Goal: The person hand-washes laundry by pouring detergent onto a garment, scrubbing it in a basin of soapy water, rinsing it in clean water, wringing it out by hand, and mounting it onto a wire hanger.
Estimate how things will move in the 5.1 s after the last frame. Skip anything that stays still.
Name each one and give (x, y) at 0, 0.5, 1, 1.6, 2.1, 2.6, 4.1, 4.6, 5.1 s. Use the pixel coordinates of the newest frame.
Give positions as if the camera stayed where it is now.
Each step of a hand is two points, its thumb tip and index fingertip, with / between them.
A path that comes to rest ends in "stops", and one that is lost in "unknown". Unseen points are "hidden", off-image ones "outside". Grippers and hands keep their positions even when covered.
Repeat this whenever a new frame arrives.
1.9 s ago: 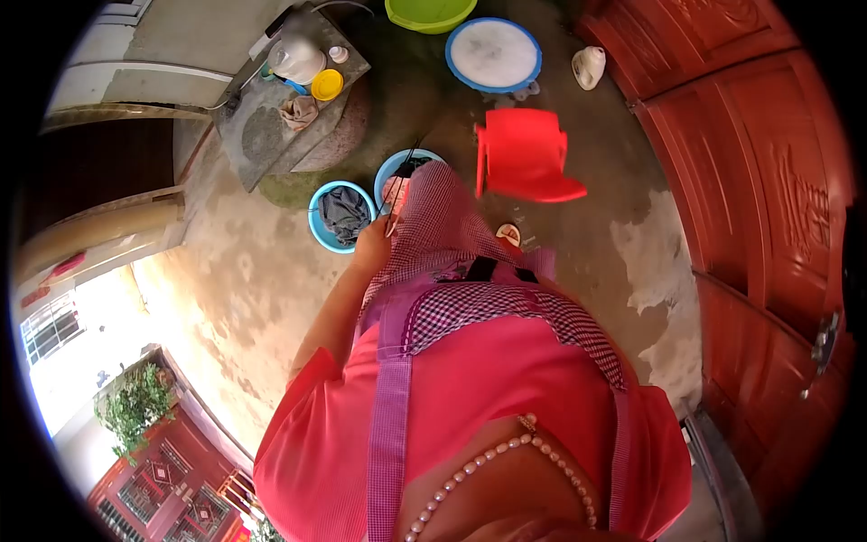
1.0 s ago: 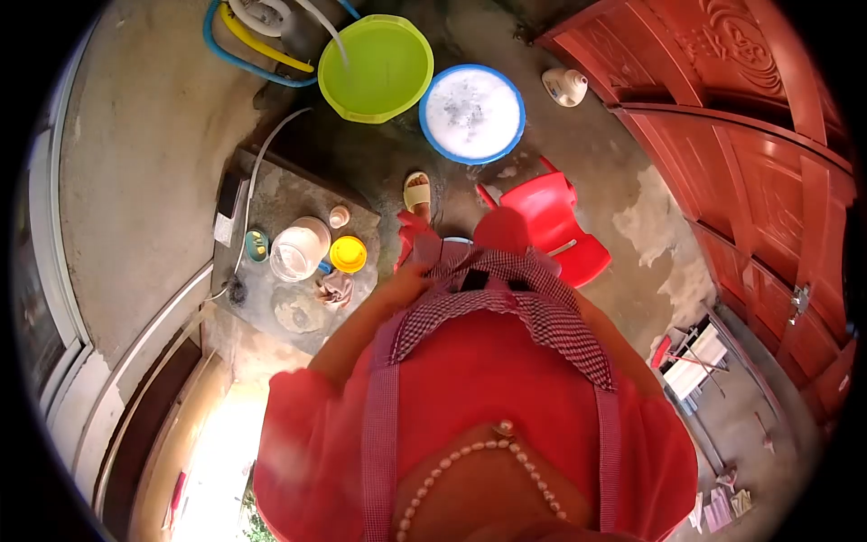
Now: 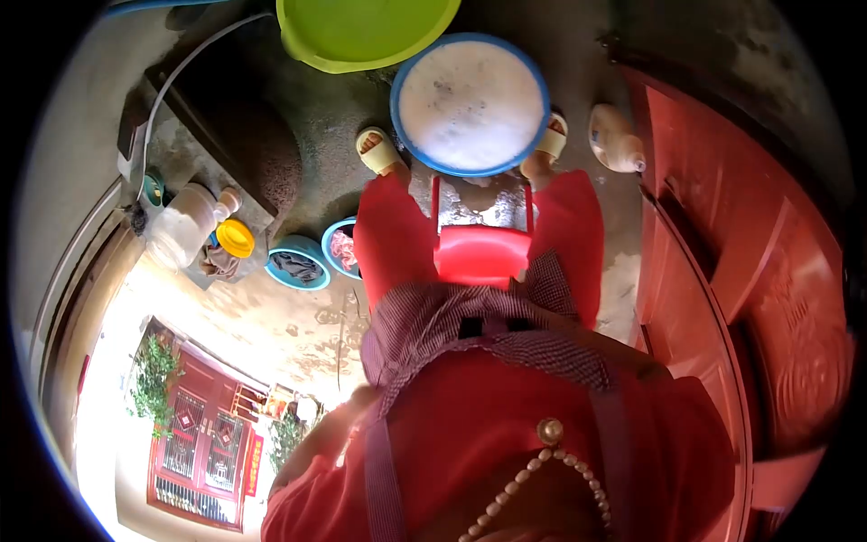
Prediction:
wire hanger: (305, 276) (317, 222) (321, 342) (206, 346) (189, 300) hidden (197, 257) stops
small pink garment: (343, 248) (343, 248) (343, 248) (343, 248) (343, 248) (343, 248) (476, 54) (459, 71) hidden
left hand: (385, 389)/(376, 390) (315, 234)/(317, 245) (326, 327)/(326, 328) (183, 311)/(187, 302) (175, 262)/(176, 260) (266, 305)/(268, 302) (475, 157)/(457, 134) (433, 291)/(435, 278) (489, 144)/(490, 133)
right hand: (503, 311)/(509, 305) (453, 170)/(449, 154) (470, 203)/(466, 190) (472, 193)/(471, 180) (478, 181)/(475, 169) (475, 180)/(473, 170) (500, 113)/(501, 97) (476, 113)/(481, 98) (460, 105)/(467, 93)

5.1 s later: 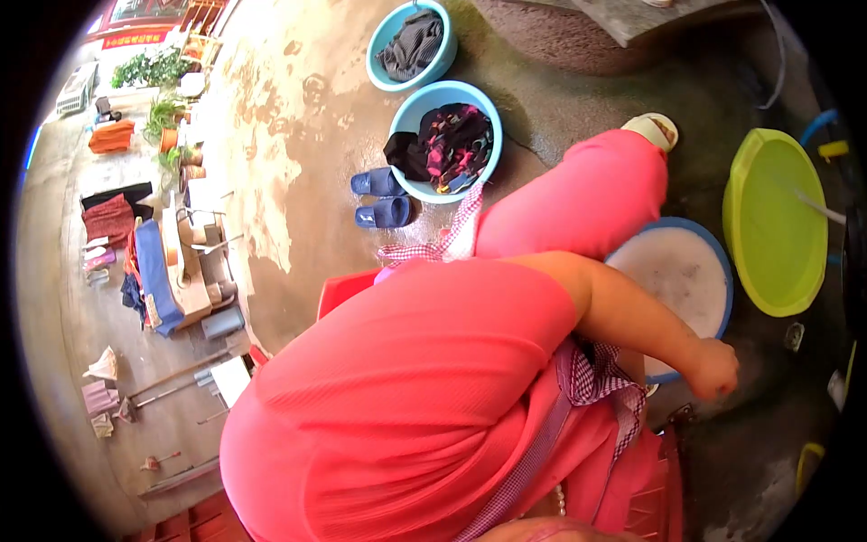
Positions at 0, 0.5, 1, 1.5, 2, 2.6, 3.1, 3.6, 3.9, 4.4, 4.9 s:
small pink garment: hidden hidden hidden hidden (647, 296) hidden hidden (658, 288) (678, 311) (681, 320) (682, 330)
left hand: (711, 390)/(715, 387) (670, 300)/(663, 291) (681, 316)/(677, 307) (670, 293)/(667, 288) (669, 275)/(667, 290) (666, 277)/(665, 287) (660, 295)/(657, 285) (680, 299)/(673, 302) (681, 318)/(679, 315) (692, 282)/(694, 280) (698, 321)/(696, 332)
right hand: (669, 302)/(676, 307) (671, 294)/(662, 295) (682, 317)/(673, 314) (649, 310)/(641, 308) (657, 294)/(656, 283) (664, 298)/(661, 295) (662, 270)/(663, 264) (683, 323)/(686, 311) (703, 350)/(700, 335) (705, 366)/(702, 356) (700, 366)/(707, 370)

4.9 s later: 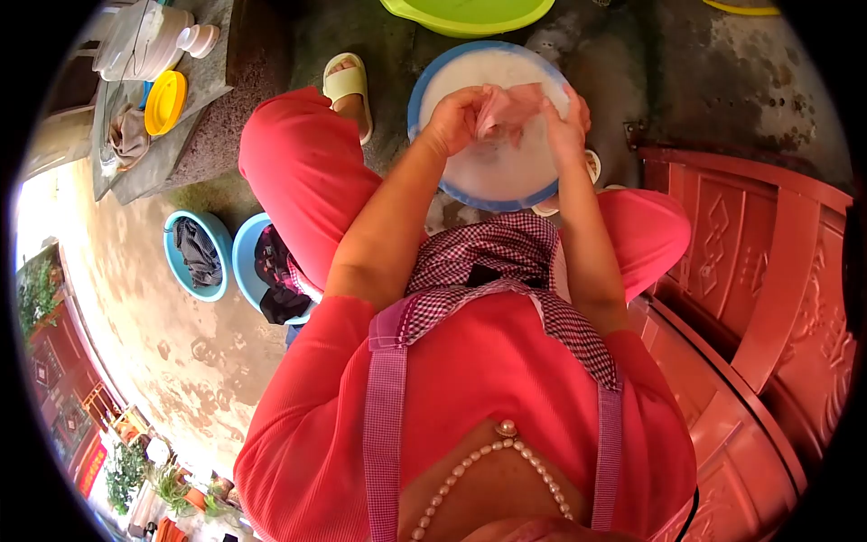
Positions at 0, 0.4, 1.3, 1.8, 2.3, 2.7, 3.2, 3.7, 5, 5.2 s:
small pink garment: (509, 110) (512, 99) (478, 119) (479, 127) (480, 113) (498, 90) (489, 77) (486, 76) (495, 83) (496, 84)
white detergent bottle: (629, 193) (629, 193) (629, 193) (629, 193) (646, 234) (659, 155) (618, 85) (581, 90) stops
left hand: (483, 90)/(498, 95) (486, 84)/(509, 81) (454, 94)/(492, 98) (472, 102)/(469, 114) (470, 86)/(478, 94) (473, 72)/(493, 70) (451, 50)/(493, 46) (460, 49)/(491, 47) (477, 55)/(501, 60) (478, 55)/(501, 60)
right hand: (551, 99)/(562, 91) (563, 87)/(528, 77) (504, 112)/(510, 96) (709, 237)/(709, 235) (622, 228)/(623, 230) (661, 170)/(663, 166) (645, 102)/(645, 89) (597, 101)/(618, 87) stops

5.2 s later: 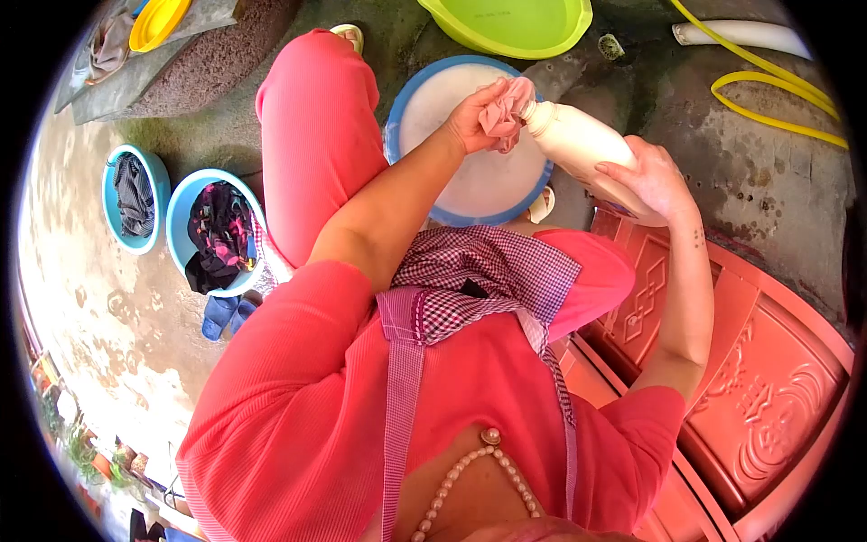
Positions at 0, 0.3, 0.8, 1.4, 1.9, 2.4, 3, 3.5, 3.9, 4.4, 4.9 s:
small pink garment: (507, 111) (508, 113) (509, 114) (484, 126) (480, 130) (529, 120) (514, 114) (498, 118) (517, 120) (529, 140) (496, 106)
white detergent bottle: (593, 157) (594, 157) (594, 153) (625, 178) (591, 275) (612, 319) hidden hidden hidden hidden hidden
left hand: (501, 79)/(520, 91) (502, 80)/(521, 91) (507, 82)/(526, 90) (488, 90)/(485, 99) (491, 103)/(489, 104) (535, 117)/(541, 97) (518, 92)/(522, 89) (511, 100)/(521, 105) (527, 109)/(537, 114) (519, 128)/(528, 121) (496, 100)/(510, 100)
right hand: (604, 166)/(626, 158) (605, 166)/(626, 158) (617, 176)/(626, 159) (624, 206)/(630, 198) (564, 275)/(566, 282) (674, 263)/(690, 259) (542, 114)/(528, 92) (511, 111)/(516, 98) (521, 114)/(511, 108) (506, 118)/(503, 102) (511, 118)/(517, 106)

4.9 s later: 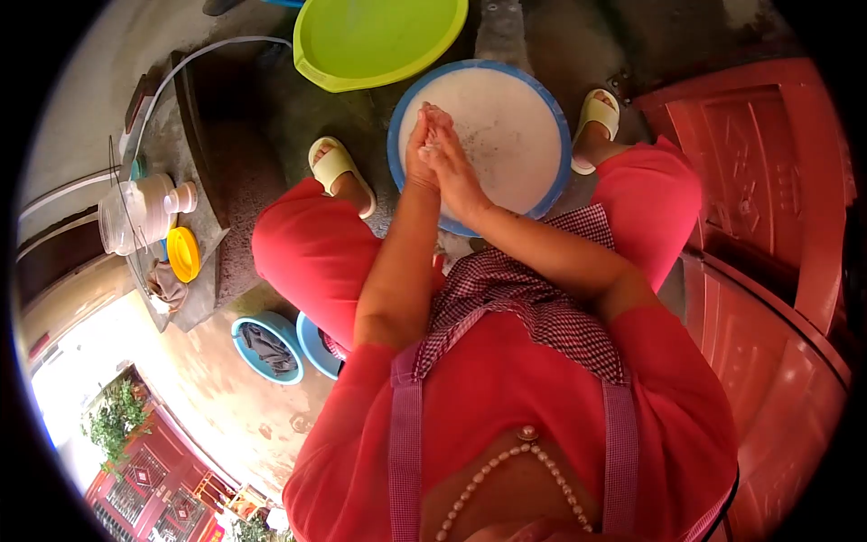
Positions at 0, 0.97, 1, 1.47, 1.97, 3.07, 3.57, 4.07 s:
small pink garment: (433, 129) (458, 137) (445, 142) (445, 124) (478, 129) (467, 132) (466, 134) (453, 138)
left hand: (433, 122)/(444, 110) (452, 129)/(462, 113) (441, 128)/(454, 112) (429, 124)/(445, 101) (456, 123)/(471, 109) (458, 125)/(475, 112) (461, 125)/(478, 119) (446, 127)/(466, 115)
right hand: (447, 131)/(449, 112) (462, 132)/(461, 129) (451, 141)/(451, 134) (442, 133)/(451, 118) (477, 128)/(483, 109) (462, 119)/(478, 100) (473, 107)/(474, 108) (455, 128)/(473, 107)

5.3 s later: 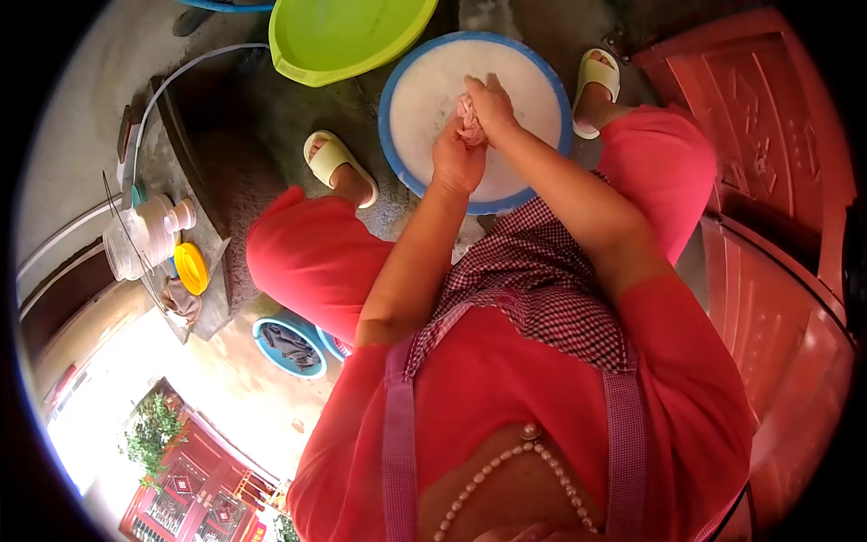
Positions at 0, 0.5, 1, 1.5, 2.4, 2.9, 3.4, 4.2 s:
small pink garment: (469, 121) (422, 119) (458, 115) (448, 117) (435, 116) (462, 133) (461, 121) (426, 111)
left hand: (441, 119)/(459, 111) (432, 104)/(453, 96) (445, 101)/(466, 89) (423, 97)/(446, 99) (441, 102)/(463, 98) (445, 111)/(463, 106) (443, 100)/(457, 92) (394, 98)/(429, 86)
right hand: (456, 90)/(463, 88) (427, 128)/(444, 98) (457, 91)/(462, 77) (447, 88)/(443, 100) (431, 125)/(441, 123) (456, 98)/(465, 102) (453, 76)/(461, 77) (410, 153)/(420, 150)

